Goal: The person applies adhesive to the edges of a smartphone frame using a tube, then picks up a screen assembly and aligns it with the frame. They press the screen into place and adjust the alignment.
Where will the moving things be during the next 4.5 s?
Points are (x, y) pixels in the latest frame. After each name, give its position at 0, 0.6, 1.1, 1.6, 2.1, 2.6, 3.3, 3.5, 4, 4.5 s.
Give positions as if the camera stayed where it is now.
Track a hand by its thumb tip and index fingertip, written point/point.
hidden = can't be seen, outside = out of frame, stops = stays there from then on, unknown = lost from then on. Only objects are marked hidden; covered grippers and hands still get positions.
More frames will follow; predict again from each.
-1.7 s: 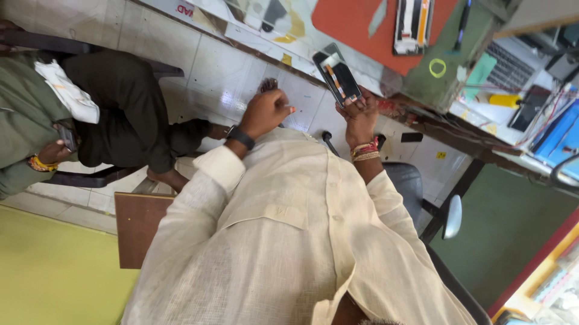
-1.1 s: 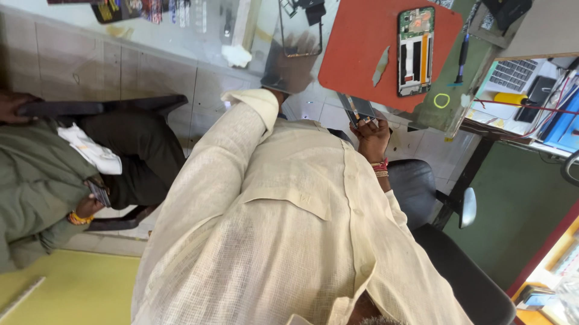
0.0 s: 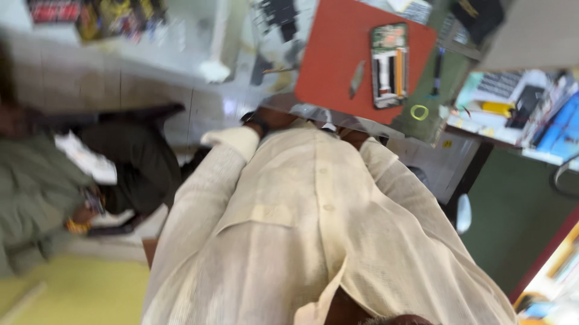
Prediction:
smartphone frame with circuit board and silver face: (390, 66) (390, 66) (390, 66) (390, 66) (390, 66) (405, 18) (392, 31) (367, 50) (316, 73) (311, 65)
small yellow-green ring: (419, 112) (419, 112) (419, 112) (423, 105) (469, 6) (462, 5) stops
left hand: (310, 108)/(310, 98) (272, 121)/(263, 122) (270, 118)/(263, 115) (271, 124)/(264, 113) (272, 133)/(269, 133) (271, 137)/(270, 137) (259, 99)/(256, 102) (282, 85)/(277, 79) (306, 45)/(303, 52) (302, 60)/(295, 40)
right hand: (348, 100)/(350, 94) (357, 105)/(359, 103) (372, 145)/(373, 147) (421, 111)/(425, 108) (459, 22)/(460, 16) (370, 46)/outside (376, 48)/(392, 13) (385, 52)/(371, 21) (352, 60)/(324, 46) (327, 71)/(327, 62)

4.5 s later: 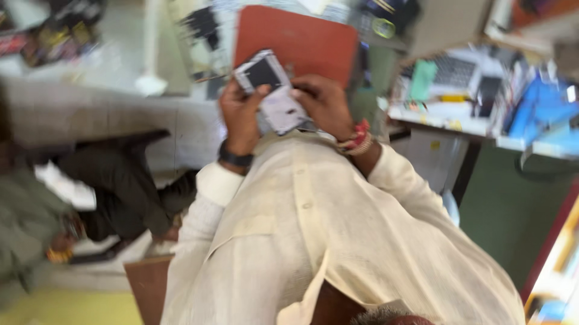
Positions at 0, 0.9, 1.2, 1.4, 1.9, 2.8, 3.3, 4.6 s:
smartphone frame with circuit board and silver face: (272, 92) (263, 71) (234, 86) (224, 83) (238, 69) hidden hidden (351, 31)
left hand: (267, 87)/(257, 69) (239, 56)/(236, 55) (211, 73)/(208, 72) (211, 70)/(198, 70) (231, 45)/(211, 49) (291, 228)/(284, 231) (280, 233)/(277, 231) (300, 221)/(299, 219)
right hand: (293, 92)/(291, 84) (363, 158)/(368, 159) (378, 154)/(384, 152) (374, 148)/(378, 139) (369, 151)/(371, 136) (346, 151)/(338, 135) (334, 131)/(338, 129) (363, 76)/(364, 71)

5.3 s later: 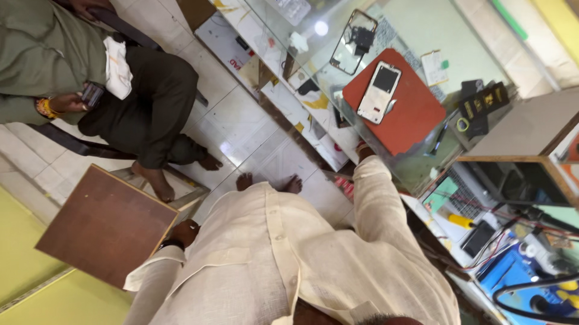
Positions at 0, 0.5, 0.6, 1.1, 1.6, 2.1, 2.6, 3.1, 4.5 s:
orange and silver adhesive tube: hidden (357, 154) (338, 157) (322, 132) (350, 126) (369, 123) (371, 117) (360, 116) (365, 102)
white tube cap: hidden hidden hidden (339, 105) (366, 109) (374, 105) (381, 98) (378, 114) (370, 79)
left hand: (221, 214)/(215, 214) (218, 177)/(214, 177) (226, 169)/(221, 172) (304, 155)/(315, 142) (336, 141)/(339, 129) (358, 132)/(361, 132) (359, 128)/(356, 130) (345, 118)/(344, 120) (360, 116)/(355, 118)
right hand: (363, 135)/(365, 133) (348, 160)/(350, 158) (334, 167)/(335, 165) (313, 152)/(313, 144) (343, 134)/(358, 127) (367, 130)/(378, 114) (366, 125)/(369, 124) (350, 116)/(354, 115) (364, 114)/(361, 100)

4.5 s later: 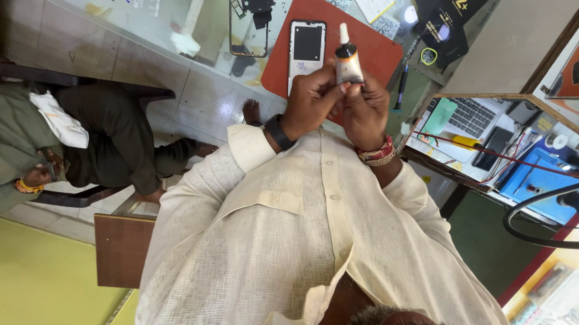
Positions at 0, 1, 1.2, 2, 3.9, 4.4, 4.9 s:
smartphone frame with circuit board and silver face: (307, 60) (307, 60) (307, 60) (307, 60) (307, 60) (307, 60) (300, 48)
orange and silver adhesive tube: (348, 66) (353, 105) (352, 102) (357, 103) (436, 95) (363, 65) (377, 69)
white tube cap: (344, 33) (329, 83) (326, 93) (330, 100) hidden hidden hidden
left hand: (349, 86)/(343, 90) (338, 101)/(324, 99) (336, 105)/(325, 92) (334, 104)/(333, 95) (409, 4)/outside (316, 57)/(287, 20) (307, 35)/(288, 13)
right hand: (354, 86)/(342, 65) (363, 108)/(354, 102) (358, 106)/(350, 103) (365, 106)/(359, 99) (442, 106)/(436, 94) (377, 75)/(369, 71) (384, 78)/(378, 72)

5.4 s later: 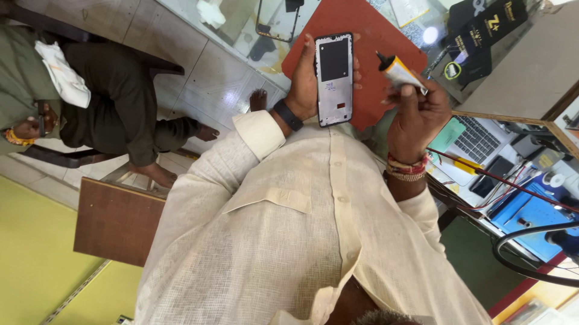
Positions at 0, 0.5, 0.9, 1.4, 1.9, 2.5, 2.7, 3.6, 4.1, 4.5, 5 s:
orange and silver adhesive tube: (402, 75) (362, 52) (357, 53) (354, 54) (353, 54) (354, 55) (354, 55) (357, 55) stops
left hand: (308, 37)/(354, 41) (295, 41)/(343, 41) (301, 42)/(341, 39) (303, 46)/(338, 40) (305, 46)/(343, 42) (307, 47)/(340, 42) stops
right hand: (407, 86)/(412, 76) (372, 62)/(378, 49) (370, 59)/(371, 52) (362, 62)/(366, 54) (361, 61)/(366, 54) (361, 62)/(366, 55) (364, 62)/(368, 55) (371, 61)/(371, 54) stops

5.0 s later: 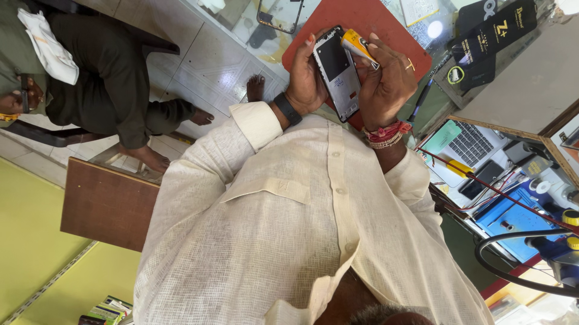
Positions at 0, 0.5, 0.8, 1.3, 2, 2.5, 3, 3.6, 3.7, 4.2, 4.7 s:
left hand: (308, 36)/(342, 30) (308, 38)/(340, 32) (309, 38)/(341, 32) (310, 39)/(341, 33) (310, 40)/(341, 35) (310, 41)/(341, 34) (317, 42)/(343, 31) stops
right hand: (373, 56)/(371, 48) (376, 59)/(376, 51) (378, 59)/(378, 51) (378, 59)/(379, 50) (379, 58)/(380, 51) (377, 58)/(380, 51) (370, 59)/(376, 53) (368, 64)/(372, 55) (368, 65)/(373, 55) (370, 66)/(374, 56) (372, 70)/(375, 60)

